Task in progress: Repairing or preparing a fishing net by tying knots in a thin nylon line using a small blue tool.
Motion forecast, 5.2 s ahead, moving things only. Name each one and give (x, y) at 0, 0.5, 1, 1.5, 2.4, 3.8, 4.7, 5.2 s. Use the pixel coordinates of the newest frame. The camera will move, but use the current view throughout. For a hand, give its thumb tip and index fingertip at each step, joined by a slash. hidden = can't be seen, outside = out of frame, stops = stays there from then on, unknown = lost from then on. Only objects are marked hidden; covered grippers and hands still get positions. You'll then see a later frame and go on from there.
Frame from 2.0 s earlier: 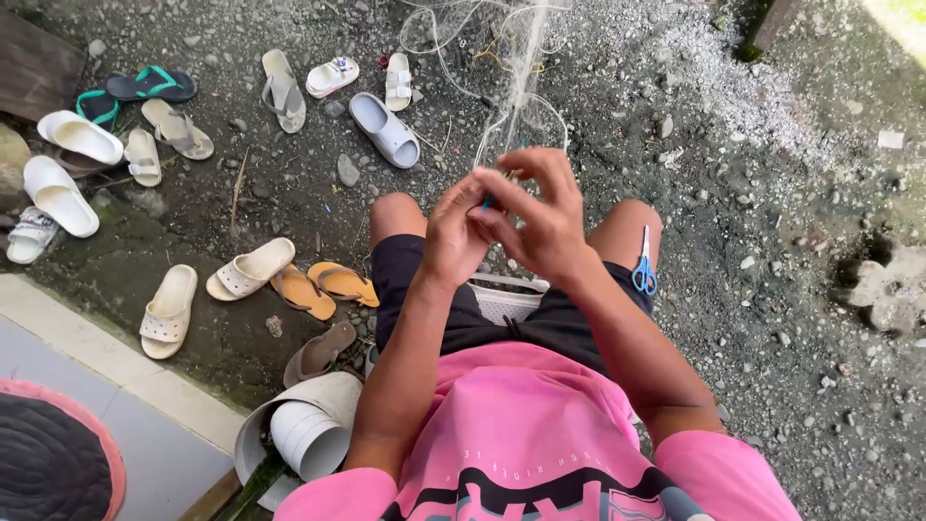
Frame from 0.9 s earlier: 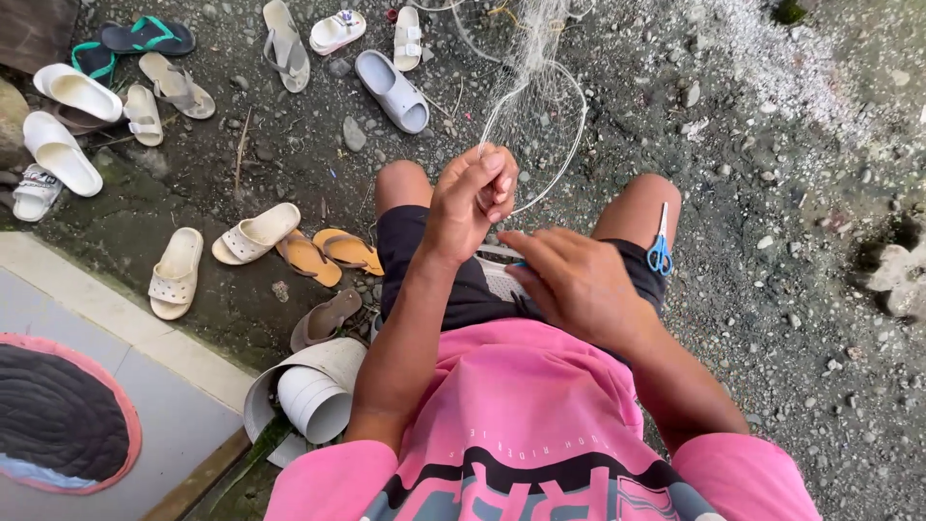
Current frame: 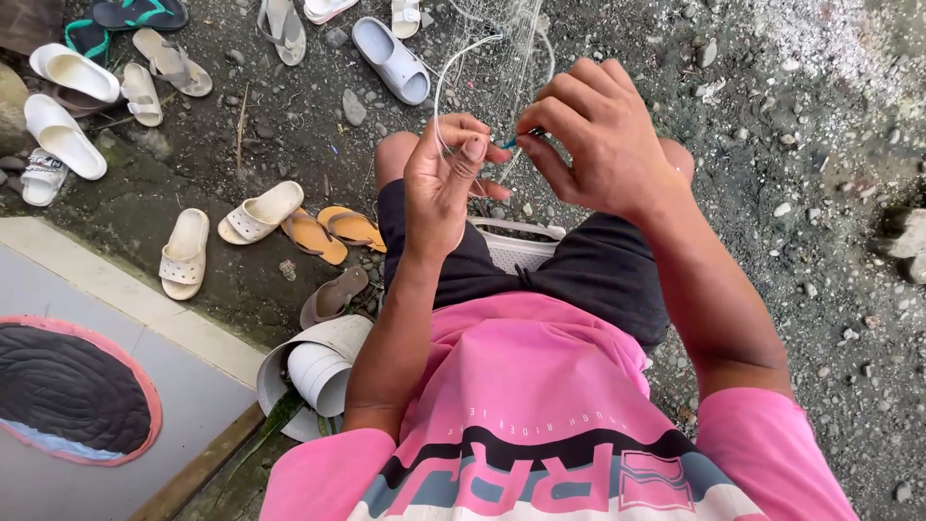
blue netting needle: (527, 136) (533, 149) (506, 250) (549, 213) (682, 98) (577, 186) (482, 150) (553, 160)
clear nylon fishing net with white edge cord: (496, 84) (502, 85) (499, 85) (489, 76) (484, 86) (483, 96) (483, 83) (470, 99)
left hand: (476, 143)/(484, 144) (484, 146)/(489, 146) (476, 140)/(471, 131) (514, 178)/(463, 157) (469, 144)/(461, 134) (460, 150)/(447, 138) (476, 167)/(463, 149) (457, 151)/(449, 144)
right hand: (513, 133)/(525, 128) (517, 146)/(530, 145) (484, 337)/(482, 344) (529, 251)/(514, 228) (694, 103)/(672, 100) (543, 212)/(521, 187) (474, 162)/(458, 137) (525, 174)/(536, 172)

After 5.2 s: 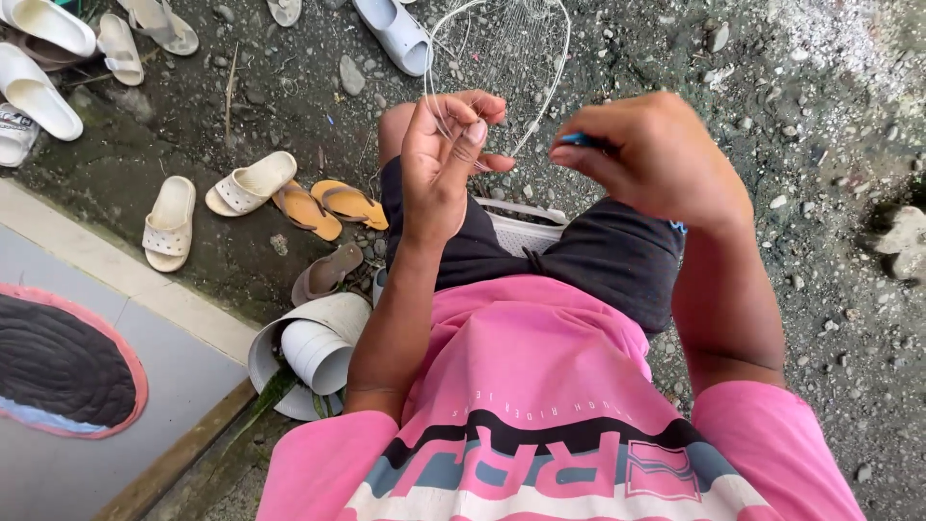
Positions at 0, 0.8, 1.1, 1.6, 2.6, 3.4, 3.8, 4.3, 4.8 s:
blue netting needle: (582, 140) (585, 55) (549, 98) (564, 74) (601, 206) (540, 231) (553, 192) (550, 225) (548, 200)
clear nylon fishing net with white edge cord: (499, 69) (508, 71) (517, 71) (524, 42) (530, 63) (542, 66) (534, 74) stops
left hand: (482, 126)/(473, 119) (487, 139)/(476, 138) (500, 141)/(483, 143) (498, 141)/(476, 140) (463, 127)/(469, 141) (505, 136)/(483, 146) (515, 150)/(486, 152) (514, 154)/(484, 163) (531, 142)/(488, 155)
right hand: (551, 155)/(562, 153) (595, 55)/(560, 39) (551, 82)/(564, 88) (528, 100)/(509, 111) (580, 193)/(563, 195) (548, 255)/(520, 247) (534, 190)/(529, 172) (533, 208)/(518, 194) (539, 214)/(525, 184)

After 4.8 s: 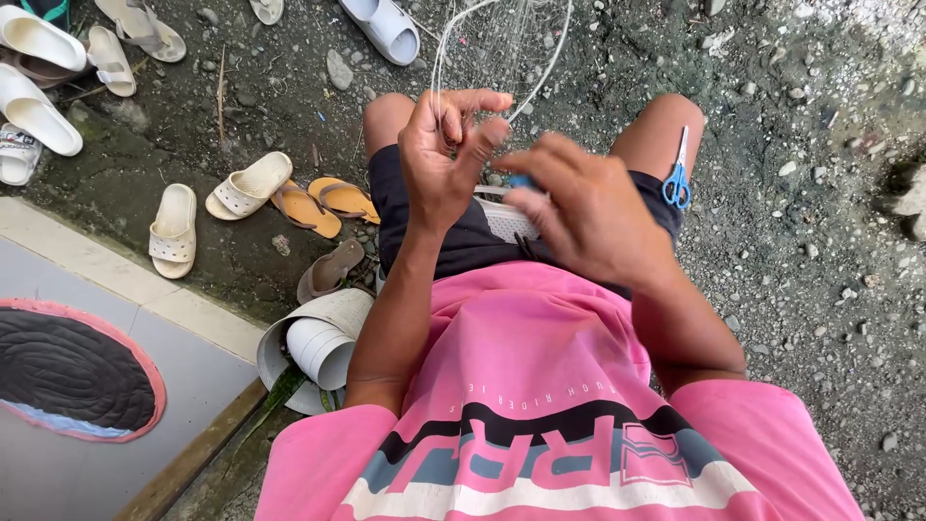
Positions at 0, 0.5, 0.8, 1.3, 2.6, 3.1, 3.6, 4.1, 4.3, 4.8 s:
blue netting needle: (521, 182) (509, 81) (531, 64) (521, 70) (524, 124) (521, 120) (511, 119) (500, 118) (504, 126) (564, 138)
clear nylon fishing net with white edge cord: (502, 55) (488, 47) (489, 43) (505, 22) (501, 56) (515, 49) (487, 52) (488, 46) (491, 43) (490, 53)
left hand: (498, 123)/(459, 140) (472, 95)/(463, 129) (465, 95)/(457, 133) (482, 97)/(476, 117) (481, 147)/(453, 142) (492, 146)/(465, 135) (450, 104)/(453, 126) (454, 100)/(460, 130) (485, 117)/(461, 132) (485, 128)/(450, 129)
right hand: (510, 197)/(497, 167) (509, 61)/(501, 42) (521, 57)/(525, 47) (495, 88)/(481, 68) (524, 122)/(532, 115) (515, 123)/(495, 97) (504, 237)/(481, 233) (501, 107)/(511, 112) (496, 132)/(478, 113) (534, 152)/(542, 146)

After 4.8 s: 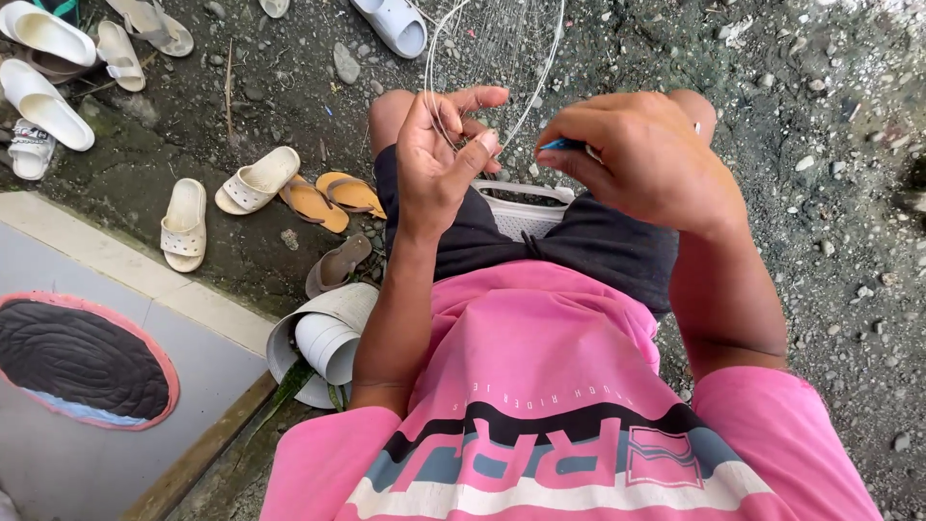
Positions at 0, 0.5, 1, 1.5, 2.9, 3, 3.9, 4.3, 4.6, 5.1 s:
blue netting needle: (570, 145) (618, 51) (526, 196) (534, 137) (620, 120) (679, 151) (616, 91) (436, 203) (432, 168) (435, 184)
blue-handled scissors: (698, 173) (698, 173) (698, 173) (698, 173) (698, 173) (698, 173) (698, 173) (698, 173) (698, 173) (671, 155)
clear nylon fishing net with white edge cord: (495, 58) (484, 63) (485, 57) (490, 60) (502, 49) (495, 53) (513, 47) (517, 45) (509, 44) (518, 58)
left hand: (489, 135)/(454, 135) (495, 122)/(453, 136) (498, 137)/(446, 134) (470, 126)/(461, 138) (519, 129)/(475, 131) (518, 130)/(478, 133) (530, 146)/(484, 120) (502, 109)/(493, 114) (480, 117)/(480, 116) (489, 132)/(486, 137)
right hand: (538, 159)/(547, 153) (556, 58)/(539, 65) (519, 216)/(469, 202) (510, 123)/(522, 128) (670, 132)/(666, 133) (707, 153)/(680, 140) (608, 102)/(574, 83) (444, 200)/(442, 171) (671, 115)/(732, 98) (664, 147)/(677, 136)

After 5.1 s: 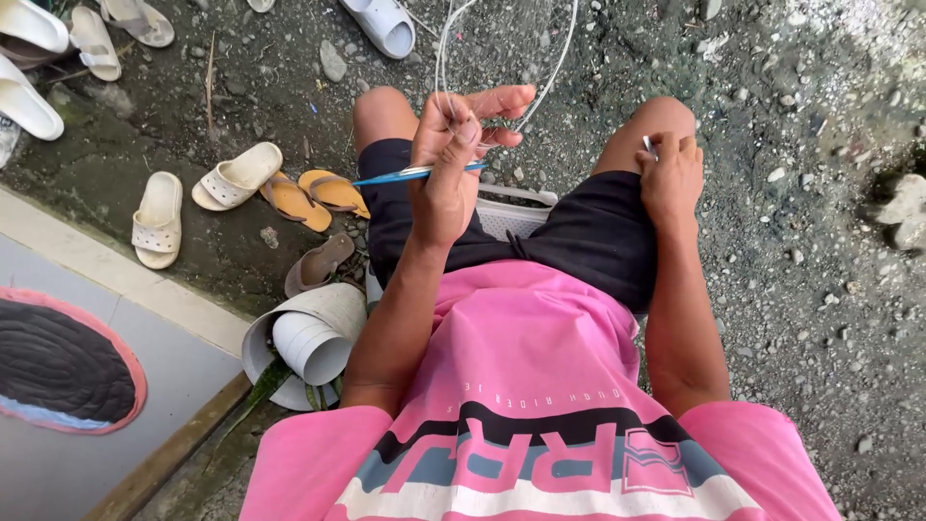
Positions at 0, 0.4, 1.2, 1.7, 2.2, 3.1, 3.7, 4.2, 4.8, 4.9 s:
blue netting needle: (420, 174) (428, 173) (439, 183) (427, 187) (419, 188) (396, 155) (413, 144) (769, 131) (586, 129) (591, 138)
blue-handled scissors: (650, 151) (639, 145) (582, 114) (596, 133) (544, 124) (664, 146) hidden hidden (669, 166) (669, 166)
clear nylon fishing net with white edge cord: (503, 51) (516, 53) (516, 59) (504, 66) (498, 58) (482, 60) (499, 39) (472, 56) (532, 68) (541, 80)
left hand: (474, 123)/(471, 128) (486, 122)/(485, 125) (496, 132)/(495, 134) (472, 132)/(478, 127) (463, 136)/(466, 138) (435, 110)/(439, 116) (462, 100)/(460, 100) (452, 120)/(437, 114) (461, 113)/(463, 114) (472, 124)/(474, 123)
right hand: (645, 152)/(657, 142) (607, 131)/(592, 127) (549, 114)/(560, 100) (560, 101)/(569, 100) (505, 109)/(517, 102) (697, 81)/(701, 57) (644, 100)/(679, 70) (743, 120)/(706, 111) (541, 124)/(545, 121) (543, 134)/(552, 130)

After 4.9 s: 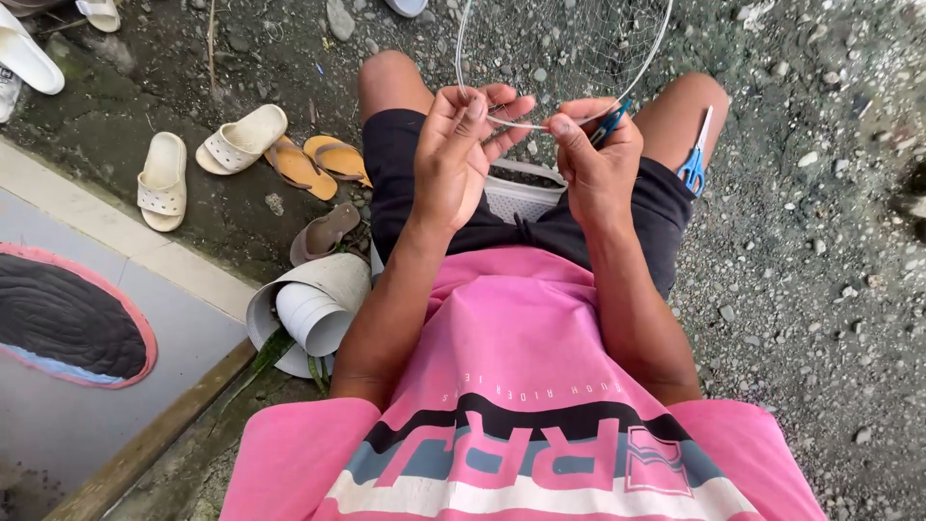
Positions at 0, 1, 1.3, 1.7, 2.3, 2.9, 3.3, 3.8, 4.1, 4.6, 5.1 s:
blue netting needle: (608, 124) (662, 100) (653, 93) (703, 136) (602, 178) (628, 99) (616, 139) (617, 139) (623, 136) (635, 146) (610, 166)
clear nylon fishing net with white edge cord: (557, 58) (541, 65) (566, 62) (519, 62) (512, 72) (528, 61) (527, 77) (525, 81) (533, 80) (520, 82) (528, 91)
left hand: (477, 105)/(479, 104) (602, 208)/(588, 115) (601, 194)/(628, 165) (503, 135)/(510, 137) (480, 144)/(489, 141) (468, 95)/(476, 77) (458, 110)/(467, 111) (456, 112)/(465, 112) (468, 114)/(471, 111) (501, 125)/(485, 120) (511, 148)/(495, 124)
right hand: (556, 118)/(566, 113) (676, 87)/(628, 71) (663, 75)/(623, 50) (693, 129)/(656, 108) (533, 144)/(539, 144) (567, 97)/(567, 95) (565, 127)/(564, 125) (565, 129)/(568, 126) (573, 125)/(574, 122) (591, 121)/(594, 115) (551, 134)/(557, 131)

